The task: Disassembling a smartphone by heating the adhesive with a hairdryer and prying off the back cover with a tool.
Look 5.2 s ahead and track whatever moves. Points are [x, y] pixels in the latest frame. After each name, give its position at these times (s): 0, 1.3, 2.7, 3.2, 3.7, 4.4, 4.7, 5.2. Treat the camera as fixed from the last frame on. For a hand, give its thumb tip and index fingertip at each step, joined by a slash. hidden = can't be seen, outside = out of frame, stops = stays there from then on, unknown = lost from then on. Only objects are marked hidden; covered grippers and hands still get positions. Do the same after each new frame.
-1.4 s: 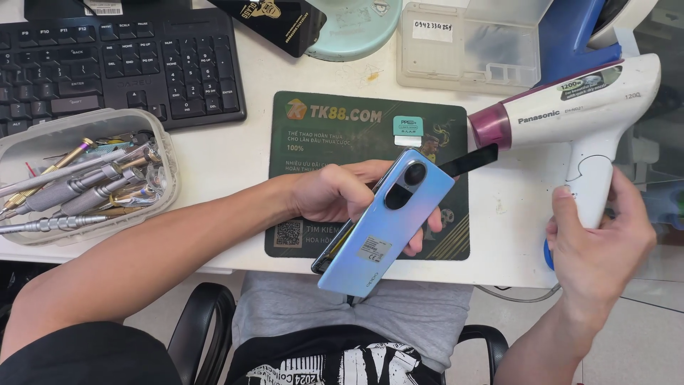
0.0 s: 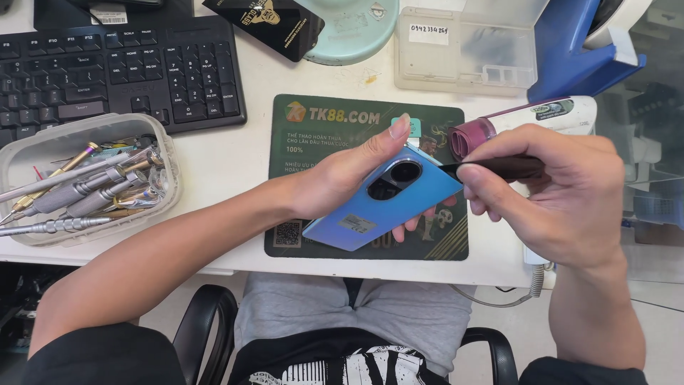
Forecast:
smartphone body: [382, 200] [375, 203] [376, 211] [374, 217] [378, 209] [371, 218] [372, 219] [367, 222]
blue phone back cover: [383, 203] [377, 206] [376, 214] [374, 220] [378, 212] [371, 221] [372, 222] [367, 225]
thin black pry tool: [498, 167] [465, 136] [465, 152] [450, 146] [468, 141] [462, 150] [452, 147] [444, 130]
left hand: [405, 119]/[441, 207] [404, 122]/[440, 208] [402, 129]/[433, 217] [404, 131]/[437, 219] [396, 119]/[436, 212] [403, 132]/[436, 221] [403, 131]/[438, 210] [404, 126]/[433, 225]
right hand: [464, 166]/[473, 166] [430, 152]/[440, 156] [424, 159]/[435, 169] [414, 156]/[423, 168] [425, 143]/[431, 150] [418, 159]/[432, 174] [414, 155]/[421, 168] [406, 154]/[422, 166]

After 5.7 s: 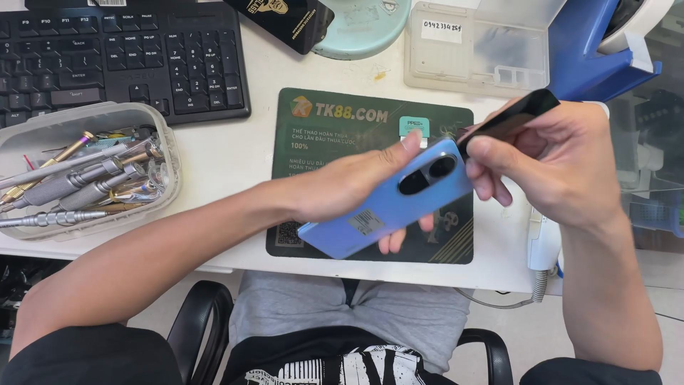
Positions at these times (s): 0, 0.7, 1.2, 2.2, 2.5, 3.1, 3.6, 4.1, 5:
smartphone body: [387, 200] [381, 214] [369, 234] [351, 225] [349, 226] [360, 211] [355, 210] [355, 213] [373, 211]
blue phone back cover: [387, 203] [381, 217] [369, 238] [353, 233] [350, 233] [360, 216] [355, 216] [355, 219] [372, 215]
thin black pry tool: [509, 119] [481, 138] [441, 172] [432, 191] [424, 193] [442, 176] [449, 183] [447, 188] [489, 144]
left hand: [416, 137]/[431, 223] [425, 156]/[410, 246] [435, 185]/[396, 268] [423, 181]/[367, 255] [423, 181]/[370, 257] [429, 160]/[390, 249] [427, 163]/[382, 242] [424, 168]/[386, 242] [424, 164]/[414, 239]
right hand: [471, 142]/[468, 148] [451, 152]/[460, 167] [441, 187]/[438, 202] [484, 184]/[449, 193] [439, 178]/[426, 199] [473, 161]/[444, 174] [478, 151]/[439, 173] [459, 152]/[436, 180] [459, 156]/[466, 159]

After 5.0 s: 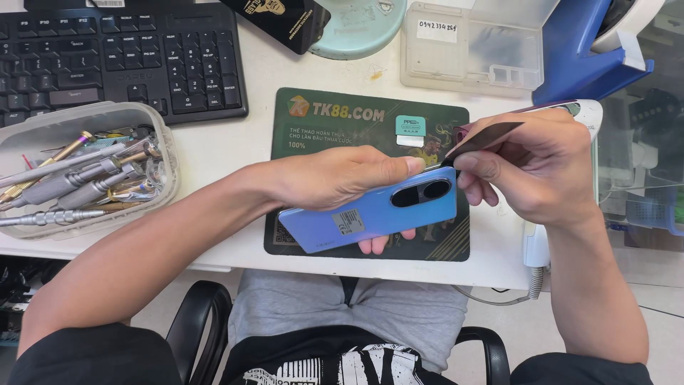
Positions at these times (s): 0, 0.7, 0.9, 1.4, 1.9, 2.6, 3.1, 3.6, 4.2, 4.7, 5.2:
smartphone body: [370, 207] [372, 214] [380, 203] [401, 197] [402, 196] [372, 202] [372, 148] [380, 148] [379, 156] [378, 158] [374, 149]
blue phone back cover: [370, 212] [372, 219] [380, 208] [401, 202] [402, 200] [372, 204] [372, 148] [381, 148] [380, 156] [406, 182] [344, 188]
thin black pry tool: [483, 139] [452, 176] [514, 137] [535, 157] [544, 154] [574, 117] [447, 198] stops
left hand: [420, 161]/[411, 236] [418, 180]/[415, 233] [422, 155]/[425, 226] [421, 149]/[442, 225] [424, 155]/[440, 219] [399, 150]/[435, 198] [338, 85]/[409, 107] [343, 102]/[416, 124] [347, 103]/[401, 146] [357, 117]/[411, 125] [343, 105]/[408, 132]
right hand: [455, 153]/[462, 156] [471, 171]/[463, 180] [475, 150]/[476, 149] [503, 158]/[502, 160] [510, 153]/[515, 156] [542, 117]/[557, 110] [417, 210]/[477, 163] [340, 218]/[395, 159] [351, 219]/[401, 175] [378, 203]/[401, 175] [322, 257]/[348, 213]

